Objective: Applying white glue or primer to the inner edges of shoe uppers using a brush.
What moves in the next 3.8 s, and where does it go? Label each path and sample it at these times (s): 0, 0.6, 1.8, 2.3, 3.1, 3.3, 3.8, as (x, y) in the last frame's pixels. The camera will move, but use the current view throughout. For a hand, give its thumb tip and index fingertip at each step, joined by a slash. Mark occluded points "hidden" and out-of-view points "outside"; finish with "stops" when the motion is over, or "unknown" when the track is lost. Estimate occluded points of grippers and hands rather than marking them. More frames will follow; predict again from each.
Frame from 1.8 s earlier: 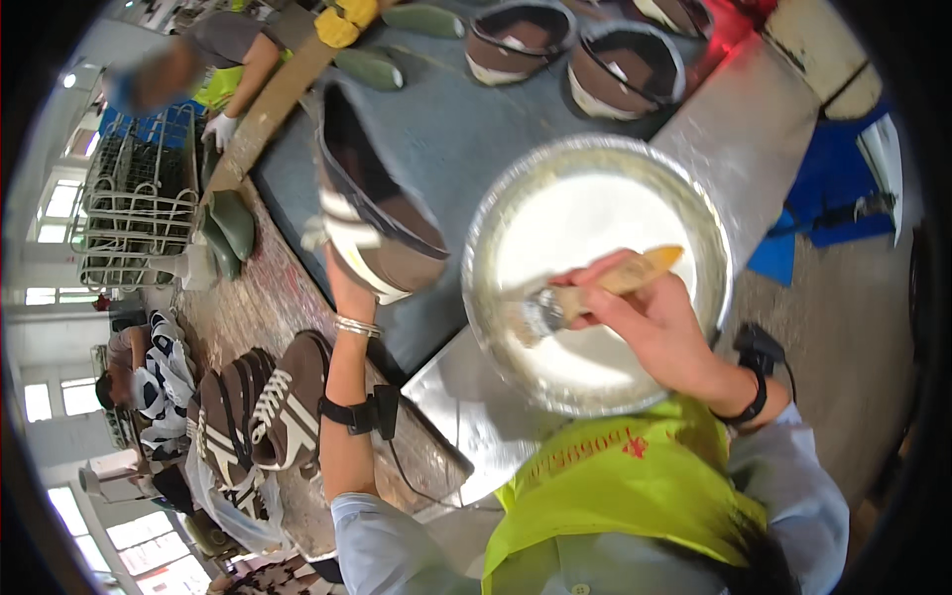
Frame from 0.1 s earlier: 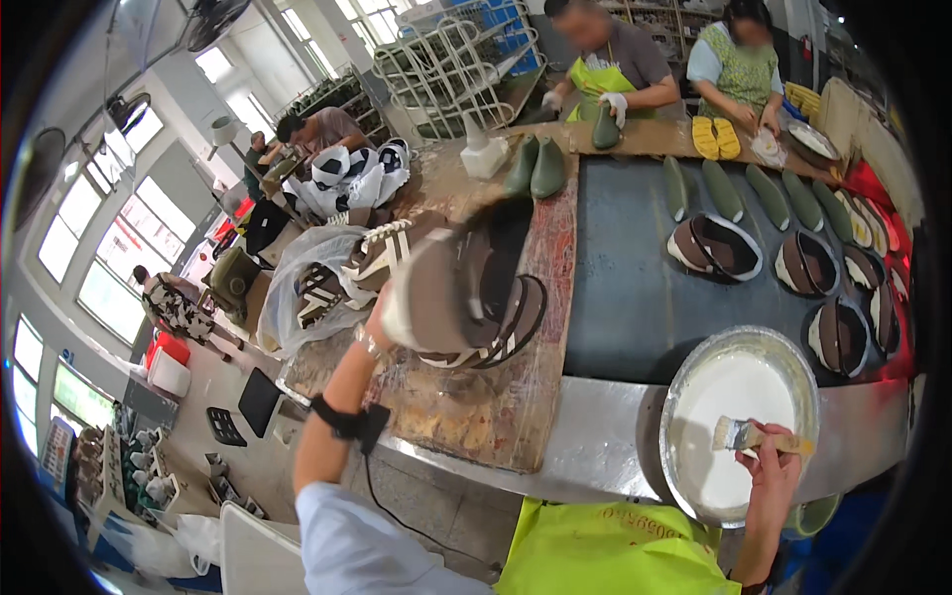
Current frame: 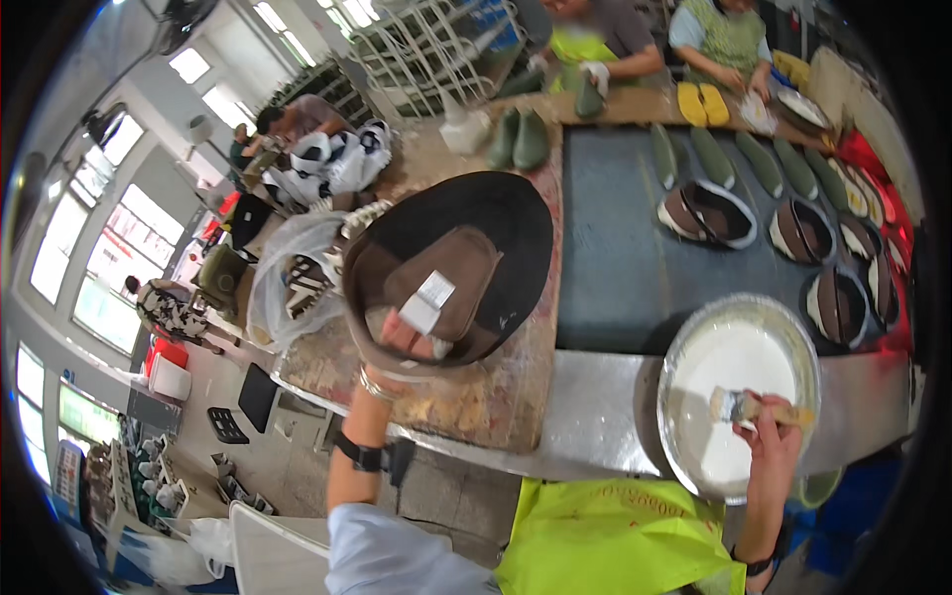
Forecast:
wooden-handled glue brush: (759, 409) (747, 389) (734, 415) (746, 400) (738, 405) (741, 389) (707, 427)
brown shoe upper: (446, 271) (620, 380) (685, 364) (662, 359) (672, 340) (686, 338) (647, 330)
left hand: (421, 324)/(431, 293) (551, 365)/(554, 360) (608, 354)/(607, 339) (610, 404)/(616, 392) (607, 354)/(616, 360) (635, 363)/(637, 352) (614, 321)/(610, 301)
right hand: (769, 407)/(766, 397) (740, 391)/(741, 388) (735, 411)/(728, 407) (743, 401)/(741, 397) (729, 407)/(728, 400) (733, 392)/(735, 380) (706, 431)/(701, 421)

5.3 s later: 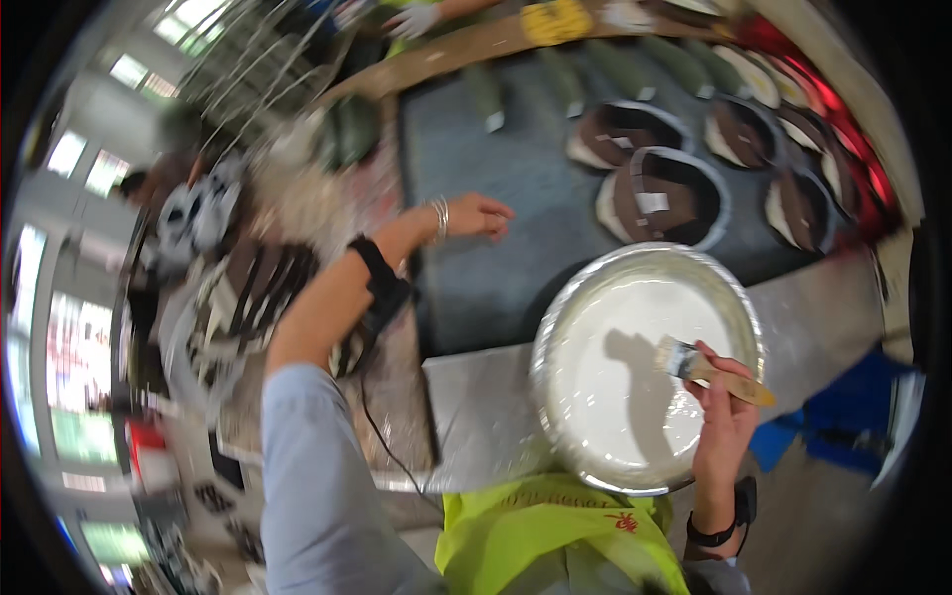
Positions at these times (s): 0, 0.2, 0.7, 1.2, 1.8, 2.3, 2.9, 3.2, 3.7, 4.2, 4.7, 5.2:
wooden-handled glue brush: (714, 373) (688, 378) (646, 405) (657, 394) (647, 372) (619, 383) (619, 395) (652, 369) (620, 403) (603, 416) (596, 410) (608, 380)
brown shoe upper: (370, 393) (370, 393) (270, 389) (234, 401) (462, 453) (512, 460) (467, 387) (509, 377) (526, 349) (499, 334) (419, 387) (465, 304)
left hand: (499, 220)/(505, 214) (327, 309)/(347, 278) (295, 371)/(305, 322) (233, 418)/(222, 392) (441, 420)/(447, 406) (470, 431)/(488, 404) (440, 414)/(425, 380) (476, 421)/(478, 395) (486, 393)/(487, 374) (437, 355)/(467, 340) (447, 367)/(459, 334) (452, 361)/(455, 349)
right hand: (714, 376)/(712, 360) (699, 383)/(692, 365) (659, 404)/(652, 384) (662, 392)/(657, 378) (637, 373)/(633, 364) (607, 394)/(602, 383) (617, 393)/(611, 384) (641, 370)/(637, 361) (621, 402)/(612, 391) (599, 419)/(593, 408) (588, 417)/(579, 403) (599, 382)/(595, 367)

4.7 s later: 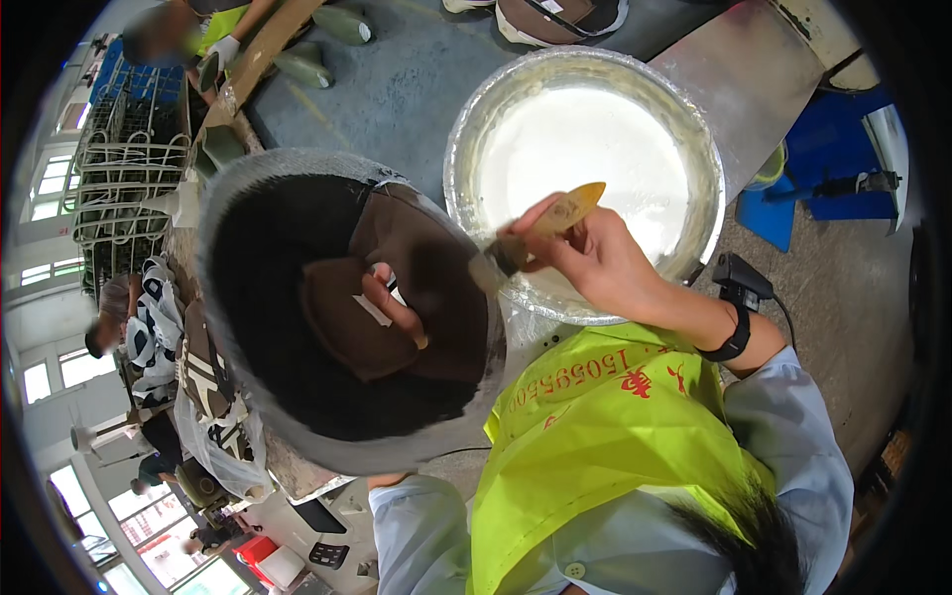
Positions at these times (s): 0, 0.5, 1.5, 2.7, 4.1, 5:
wooden-handled glue brush: (535, 235) (521, 194) (590, 144) (572, 166) (560, 175) (558, 179)
brown shoe upper: (350, 309) (371, 218) (424, 53) stops
brown shoe upper: (292, 333) (292, 333) (308, 327) (356, 353) (411, 309) (456, 321)
left hand: (367, 276)/(364, 241) (387, 275)/(387, 264) (311, 287)/(314, 246) (356, 390)/(333, 370) (417, 340)/(395, 309) (427, 332)/(437, 318)
right hand: (529, 245)/(514, 238) (517, 204)/(493, 186) (599, 139)/(586, 127) (565, 171)/(561, 164) (558, 174)/(551, 173) (551, 182)/(543, 165)

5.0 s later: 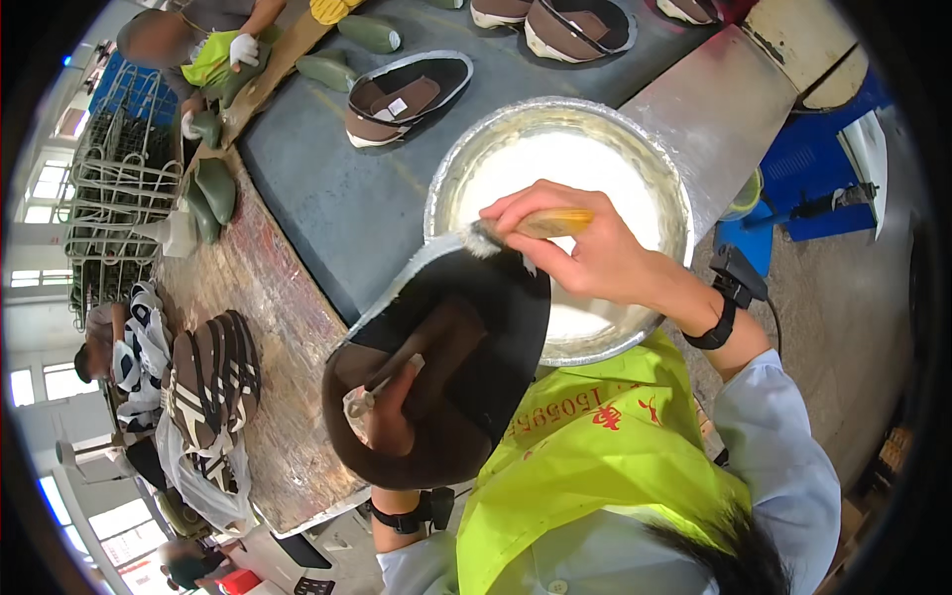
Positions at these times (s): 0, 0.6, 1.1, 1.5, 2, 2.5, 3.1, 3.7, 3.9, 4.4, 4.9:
wooden-handled glue brush: (528, 226) (555, 251) (561, 193) (565, 193) (600, 190) (564, 236) (557, 280) (554, 271) (559, 250) (629, 157) (622, 149)
brown shoe upper: (434, 360) (406, 293) (400, 274) (363, 280) (391, 239) (425, 221) (371, 245) (318, 264) (346, 194) (431, 74) (500, 96)
left hand: (407, 370)/(416, 357) (399, 341)/(338, 333) (417, 325)/(417, 310) (393, 335)/(383, 319) (399, 305)/(407, 297) (422, 280)/(419, 269) (393, 283)/(394, 266) (374, 271)/(386, 258) (389, 264)/(397, 246) (407, 93)/(411, 92) (456, 87)/(456, 92)
right hand: (522, 229)/(514, 213) (552, 248)/(550, 251) (559, 193)/(552, 189) (560, 196)/(555, 189) (595, 189)/(582, 177) (556, 236)/(549, 223) (553, 293)/(540, 283) (558, 270)/(536, 261) (558, 252)/(535, 245) (632, 157)/(622, 147) (628, 146)/(622, 140)

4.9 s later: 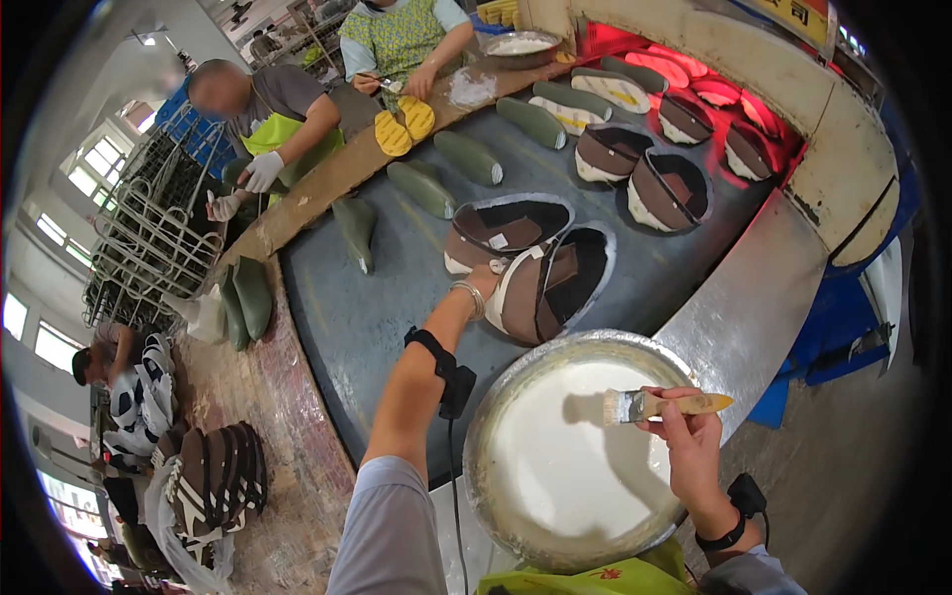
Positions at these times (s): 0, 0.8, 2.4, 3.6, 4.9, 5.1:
wooden-handled glue brush: (665, 405) (727, 399) hidden (703, 393) (584, 538) (587, 531)
brown shoe upper: (550, 286) (576, 268) (627, 275) stops
left hand: (510, 275)/(509, 276) (523, 256)/(539, 255) outside outside (539, 593)/outside outside
right hand: (672, 403)/(667, 393) (730, 394)/(719, 394) (703, 540)/(701, 549) (717, 379)/(706, 400) (603, 516)/(601, 529) (609, 509)/(605, 522)

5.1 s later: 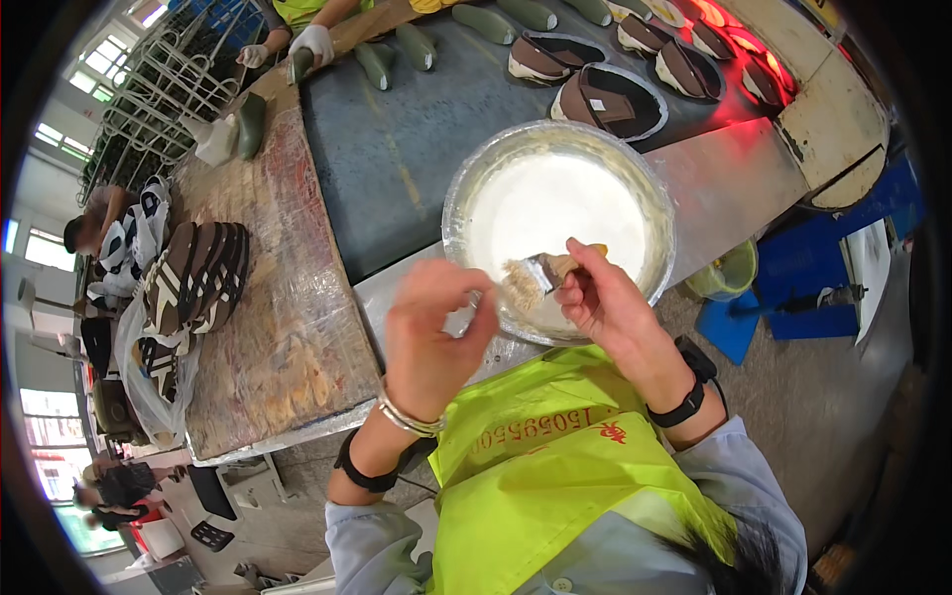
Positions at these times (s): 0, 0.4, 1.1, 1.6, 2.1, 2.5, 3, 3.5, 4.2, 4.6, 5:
wooden-handled glue brush: (553, 269) (550, 263) (564, 251) (572, 201) (557, 220) (620, 239) (632, 216) (589, 211) (567, 184) (590, 227) (581, 230)
stack of brown shoe uppers: (198, 277) (198, 277) (198, 277) (198, 277) (213, 272) (259, 240) (323, 164) stops
brown shoe upper: (171, 277) (171, 277) (171, 277) (171, 277) (195, 274) (243, 243) (238, 240) (255, 275) (510, 215) (448, 205) (460, 204)
left hand: (483, 297)/(487, 288) (466, 297)/(466, 283) (381, 286)/(377, 284) (209, 338)/(226, 338) (241, 313)/(246, 307) (294, 288)/(300, 283) (222, 267)/(217, 229) (250, 346)/(232, 319) (447, 293)/(458, 282) (382, 257)/(393, 233) (389, 278)/(375, 246)
right hand: (575, 241)/(571, 264) (575, 230)/(560, 263) (574, 233)/(565, 242) (598, 171)/(588, 176) (576, 193)/(564, 201) (629, 231)/(624, 220) (641, 206)/(625, 200) (584, 213)/(583, 208) (552, 191)/(544, 186) (577, 232)/(572, 230) (575, 223)/(563, 229)

